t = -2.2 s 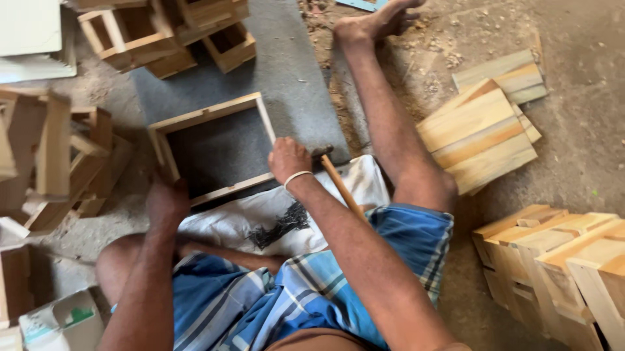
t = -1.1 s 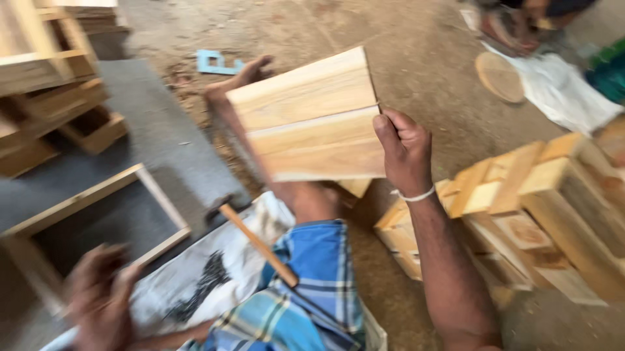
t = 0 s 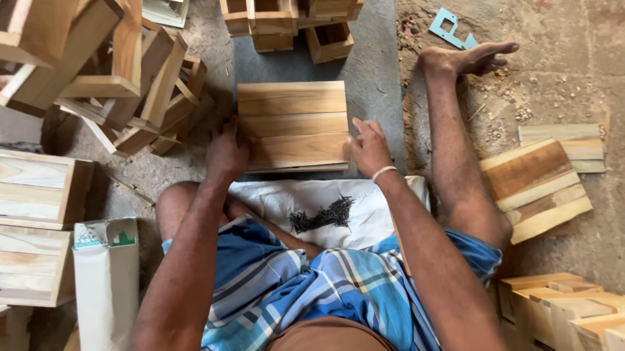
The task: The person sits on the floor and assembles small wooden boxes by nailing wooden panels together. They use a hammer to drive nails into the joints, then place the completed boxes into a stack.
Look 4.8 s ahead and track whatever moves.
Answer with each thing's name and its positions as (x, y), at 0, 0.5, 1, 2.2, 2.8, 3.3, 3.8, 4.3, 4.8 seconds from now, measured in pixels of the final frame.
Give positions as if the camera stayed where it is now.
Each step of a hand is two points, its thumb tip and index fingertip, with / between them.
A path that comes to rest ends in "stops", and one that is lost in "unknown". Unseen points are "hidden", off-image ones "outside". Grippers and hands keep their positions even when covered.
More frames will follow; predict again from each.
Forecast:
light wooden slat panel: (293, 125) (293, 115) stops
hammer with wooden handle: hidden hidden hidden (384, 196) (386, 202) (382, 201) (369, 202) (378, 202) (380, 181)
left hand: (247, 136)/(242, 119) (254, 159)/(248, 137) (252, 157)/(244, 139) (323, 214)/(333, 204) (327, 208)/(334, 201) (258, 155)/(265, 149) (240, 146)/(231, 145) (280, 146)/(286, 138) (321, 151)/(319, 138)
right hand: (347, 138)/(352, 120) (342, 161)/(341, 153) (341, 156)/(338, 146) (376, 233)/(389, 206) (375, 218)/(379, 204) (378, 213)/(371, 215) (363, 216)/(362, 225) (375, 214)/(367, 216) (380, 215)/(382, 214)

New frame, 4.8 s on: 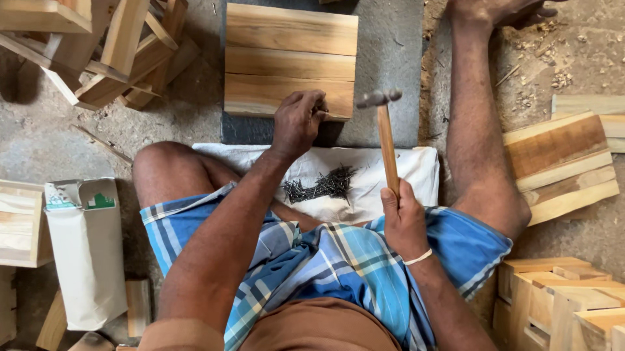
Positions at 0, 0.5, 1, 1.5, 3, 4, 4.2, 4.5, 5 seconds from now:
hammer with wooden handle: (388, 151) (531, 127) (498, 204) (406, 165) (443, 67) (376, 164) (383, 139) (382, 120) (386, 166)
left hand: (323, 113)/(322, 96) (319, 117)/(316, 81) (309, 115)/(308, 75) (338, 177)/(347, 164) (251, 100)/(240, 77) (260, 117)/(251, 104) (288, 152)/(291, 125) (271, 118)/(268, 104) (319, 176)/(330, 163)
right hand: (384, 188)/(386, 186) (421, 199)/(431, 183) (408, 195)/(415, 181) (397, 209)/(393, 206) (390, 178)/(400, 165) (376, 196)/(371, 205) (383, 168)/(380, 175) (382, 147)/(381, 157) (381, 190)/(374, 190)

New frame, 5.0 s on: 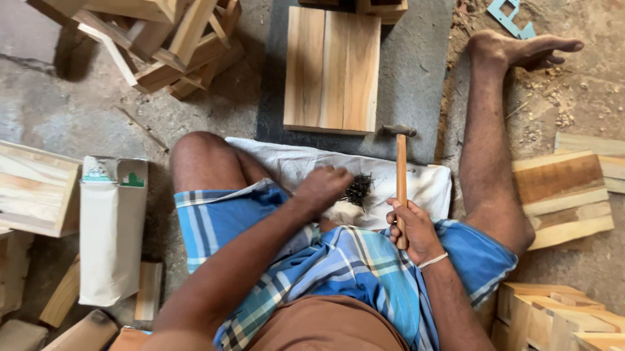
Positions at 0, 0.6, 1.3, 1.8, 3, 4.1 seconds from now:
hammer with wooden handle: (401, 181) (390, 174) (406, 177) (353, 156) (365, 152) (398, 174)
left hand: (336, 184)/(349, 173) (337, 182)/(337, 173) (297, 116)/(297, 103) (300, 123)/(304, 110) (295, 124)/(297, 113) (326, 119)/(328, 103)
right hand: (395, 203)/(388, 203) (381, 199)/(379, 202) (399, 201)/(388, 204) (360, 196)/(372, 185) (376, 195)/(388, 187) (395, 199)/(385, 206)

